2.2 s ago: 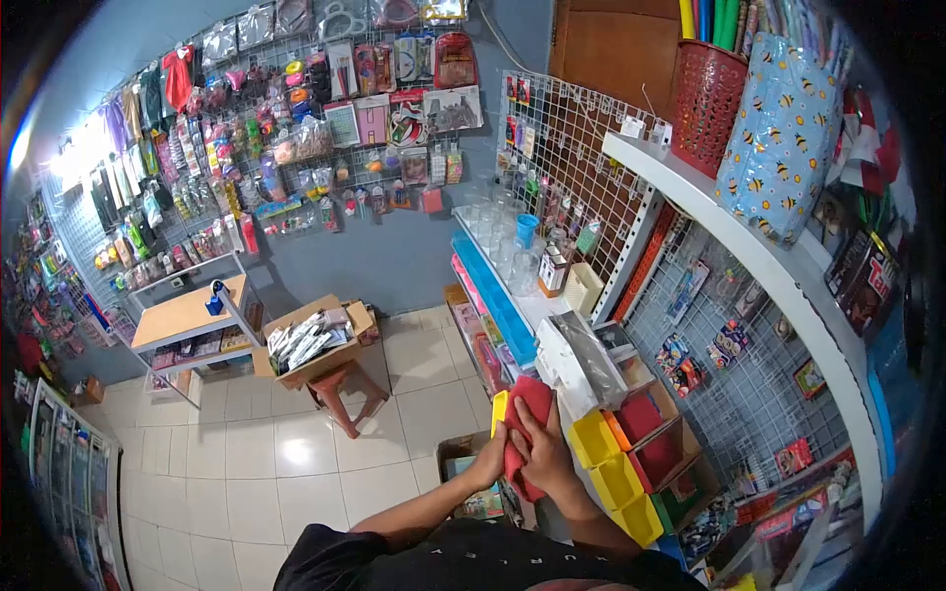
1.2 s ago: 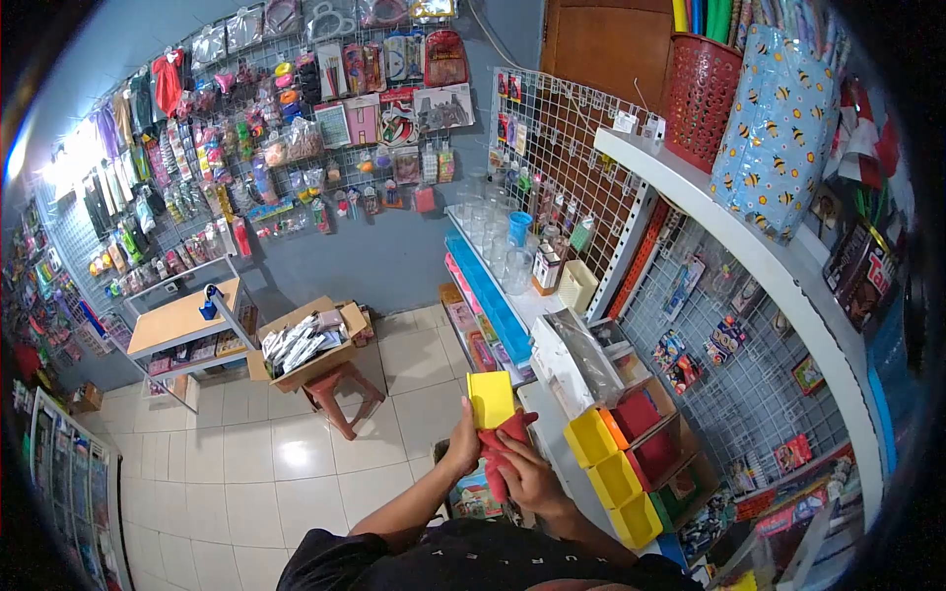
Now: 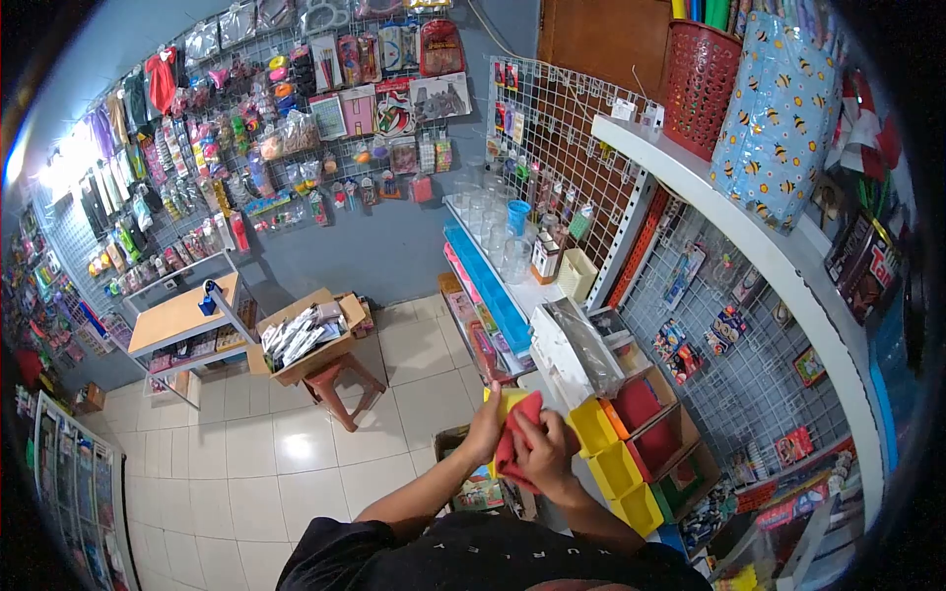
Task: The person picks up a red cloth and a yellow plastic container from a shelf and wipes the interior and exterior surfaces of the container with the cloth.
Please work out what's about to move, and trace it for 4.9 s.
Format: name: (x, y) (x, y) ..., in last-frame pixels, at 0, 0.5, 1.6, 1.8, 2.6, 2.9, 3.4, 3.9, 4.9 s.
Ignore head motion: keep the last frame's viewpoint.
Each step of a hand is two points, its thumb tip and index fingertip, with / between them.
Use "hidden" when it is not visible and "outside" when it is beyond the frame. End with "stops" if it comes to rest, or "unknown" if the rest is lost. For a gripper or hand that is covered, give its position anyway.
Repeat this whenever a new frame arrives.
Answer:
yellow plastic container: (508, 408) (502, 404) (443, 411) (430, 443) (409, 432) (437, 404) (476, 394) (493, 387) (491, 397)
red cloth: (520, 439) (505, 443) (442, 436) (437, 409) (423, 401) (458, 431) (501, 399) (505, 402) (523, 408)
left hand: (491, 384)/(527, 396) (482, 378)/(515, 394) (428, 384)/(462, 403) (422, 385)/(455, 400) (394, 370)/(434, 381) (417, 375)/(434, 379) (508, 437)/(515, 414) (473, 375)/(511, 383) (520, 409)/(528, 402)
right hand: (515, 436)/(518, 413) (502, 445)/(502, 427) (442, 421)/(452, 422) (430, 398)/(438, 391) (416, 425)/(413, 401) (462, 437)/(461, 422) (498, 408)/(503, 384) (496, 436)/(499, 412) (527, 395)/(534, 380)

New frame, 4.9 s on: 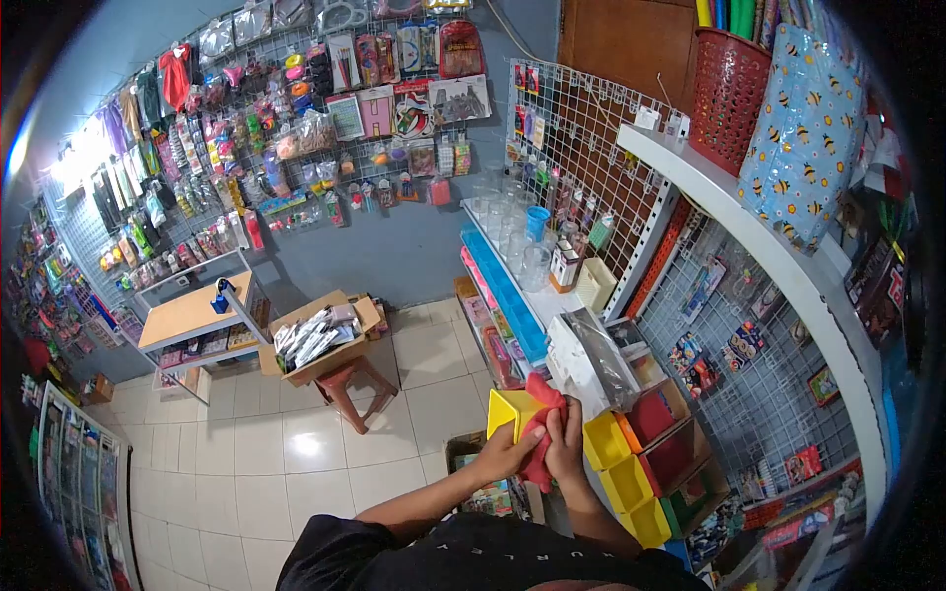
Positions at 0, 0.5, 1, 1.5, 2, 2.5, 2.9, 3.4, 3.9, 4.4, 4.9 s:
yellow plastic container: (510, 414) (508, 407) (507, 412) (506, 405) (512, 419) (517, 420) (510, 420) (514, 433) stops
red cloth: (541, 426) (543, 420) (541, 418) (529, 418) (541, 429) (554, 421) (555, 413) (575, 439) (571, 445) stops
left hand: (539, 427)/(547, 420) (506, 419)/(528, 423) (496, 414)/(520, 416) (501, 416)/(521, 431) (479, 409)/(509, 417) (478, 402)/(500, 407) (471, 396)/(500, 401) (498, 409)/(524, 421) (511, 420)/(529, 433) (499, 414)/(517, 430) (467, 403)/(493, 423)
right hand: (546, 413)/(553, 397) (538, 420)/(552, 395) (533, 415)/(545, 394) (519, 425)/(531, 386) (540, 439)/(545, 406) (545, 420)/(565, 389) (520, 438)/(541, 395) (509, 456)/(521, 426) (512, 456)/(526, 428) (509, 452)/(517, 421) (591, 423)/(569, 401)

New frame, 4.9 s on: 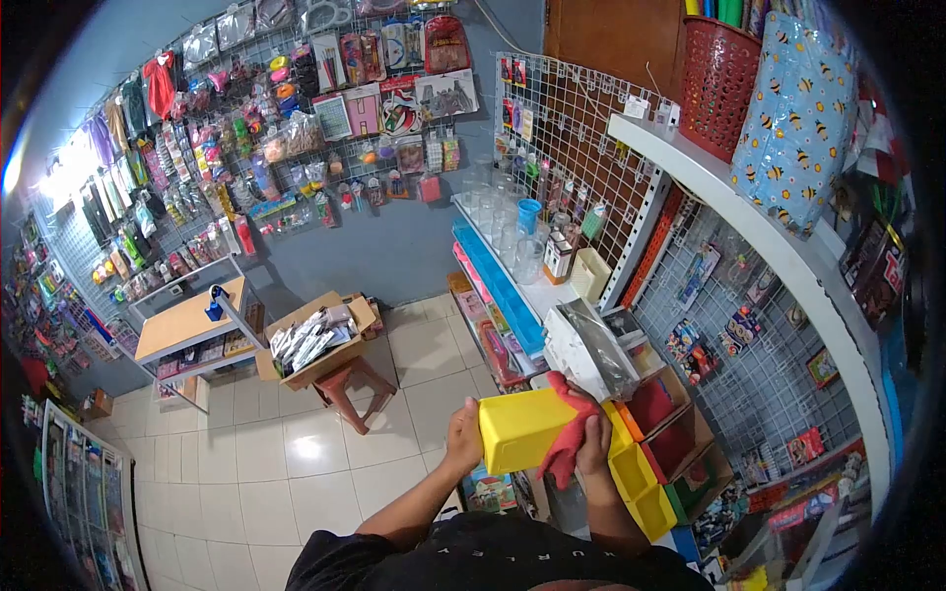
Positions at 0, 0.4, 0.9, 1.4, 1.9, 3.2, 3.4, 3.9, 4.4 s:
yellow plastic container: (523, 430) (521, 442) (506, 471) (502, 461) (489, 448) (512, 422) (513, 422) (520, 429) (501, 419)
red cloth: (571, 433) (579, 457) (540, 471) (534, 470) (539, 465) (543, 452) (544, 452) (554, 452) (572, 430)
left hand: (469, 400)/(495, 418) (463, 403)/(497, 416) (524, 432)/(521, 444) (481, 417)/(502, 437) (426, 394)/(466, 422) (469, 412)/(512, 409) (470, 412)/(515, 411) (493, 416)/(507, 418) (482, 422)/(461, 391)
right hand: (594, 414)/(571, 393) (591, 416)/(562, 418) (528, 437)/(525, 439) (537, 438)/(523, 432) (543, 440)/(525, 432) (504, 463)/(531, 453) (508, 464)/(529, 450) (509, 468)/(528, 457) (616, 402)/(593, 398)

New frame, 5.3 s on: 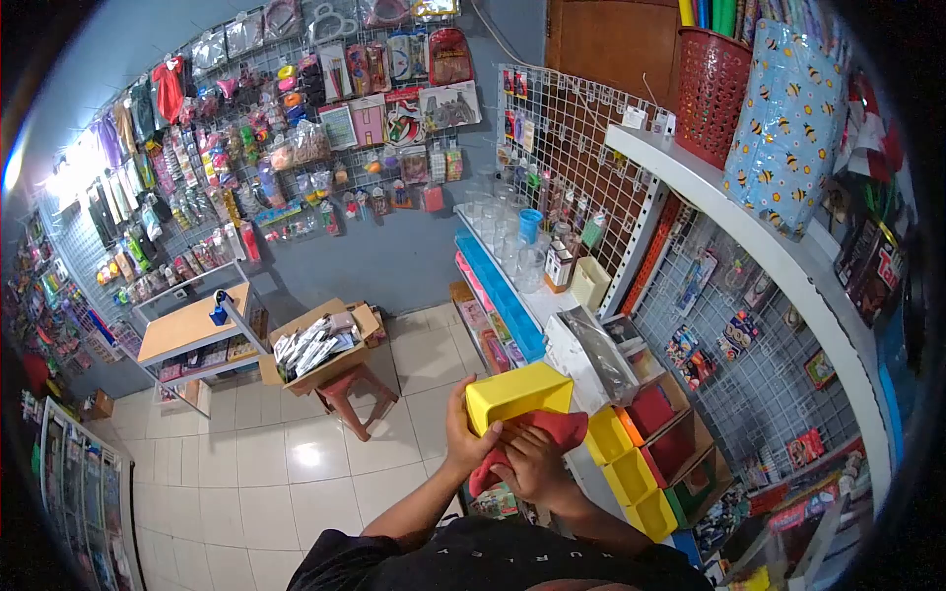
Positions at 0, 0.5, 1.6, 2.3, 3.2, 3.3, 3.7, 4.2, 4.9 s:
yellow plastic container: (519, 399) (514, 402) (482, 412) (517, 410) (505, 443) (507, 442) (533, 411) (500, 406) (520, 411)
red cloth: (538, 437) (525, 441) (586, 428) (524, 450) (544, 426) (537, 430) (557, 425) (555, 400) (528, 463)
left hand: (502, 422)/(469, 378) (495, 412)/(470, 374) (470, 397)/(463, 385) (514, 423)/(490, 388) (511, 415)/(492, 404) (513, 415)/(497, 402) (541, 452)/(509, 401) (499, 418)/(473, 387) (517, 430)/(503, 397)
right hand: (490, 467)/(495, 435) (486, 469)/(492, 434) (623, 409)/(599, 393) (487, 481)/(487, 452) (540, 435)/(544, 410) (529, 439)/(549, 405) (533, 428)/(567, 401) (544, 422)/(565, 388) (520, 468)/(519, 429)

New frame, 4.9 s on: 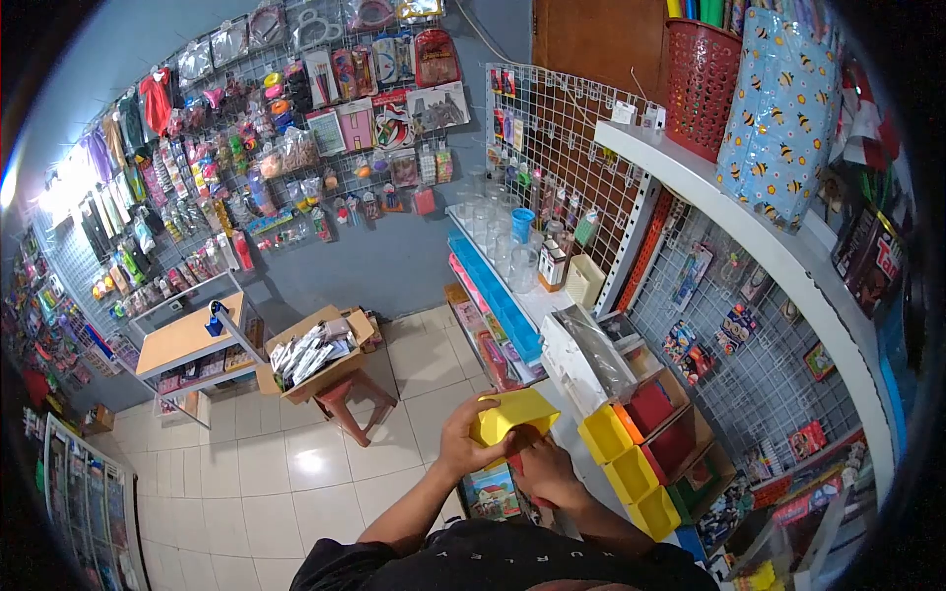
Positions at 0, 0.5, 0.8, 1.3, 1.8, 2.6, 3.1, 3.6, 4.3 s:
yellow plastic container: (514, 417) (514, 419) (513, 416) (513, 416) (509, 437) (512, 418) (528, 407) (508, 393) (505, 387)
red cloth: (526, 467) (523, 474) (517, 473) (521, 457) (563, 450) (532, 473) (512, 488) stops
left hand: (512, 436)/(497, 403) (511, 434)/(493, 404) (510, 431)/(492, 401) (507, 426)/(487, 396) (500, 414)/(491, 398) (513, 433)/(489, 404) (530, 433)/(498, 386) (511, 425)/(475, 380) (509, 414)/(470, 372)
right hand: (518, 472)/(515, 433) (513, 471)/(516, 448) (511, 474)/(512, 448) (517, 467)/(515, 437) (566, 432)/(571, 410) (540, 447)/(547, 426) (508, 477)/(506, 437) (505, 471)/(502, 431) (502, 467)/(500, 425)

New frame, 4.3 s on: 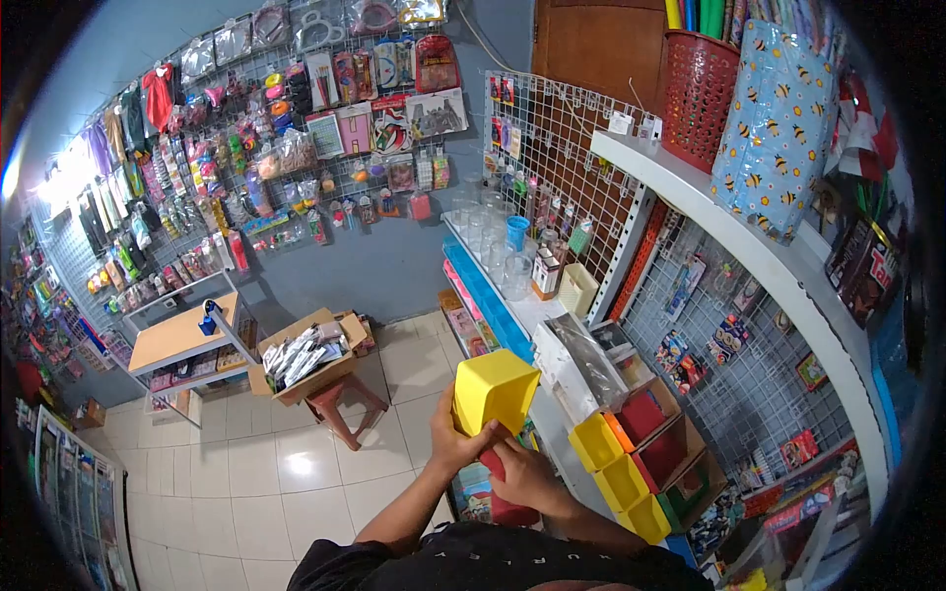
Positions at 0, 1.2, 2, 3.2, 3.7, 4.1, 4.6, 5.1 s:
yellow plastic container: (495, 393) (490, 405) (480, 404) (509, 410) (517, 417) (507, 402) (509, 401) (520, 400)
red cloth: (504, 489) (503, 495) (502, 496) (511, 478) (488, 500) (494, 490) (529, 475) (521, 478)
left hand: (499, 419)/(461, 378) (494, 434)/(459, 390) (483, 433)/(448, 389) (504, 440)/(472, 399) (514, 449)/(483, 401) (503, 435)/(467, 392) (503, 432)/(469, 389) (516, 430)/(484, 387)
right hand: (491, 472)/(490, 431) (487, 473)/(488, 434) (483, 477)/(480, 439) (529, 436)/(529, 423) (487, 479)/(492, 440) (488, 472)/(489, 436) (517, 446)/(515, 423) (508, 454)/(508, 430)

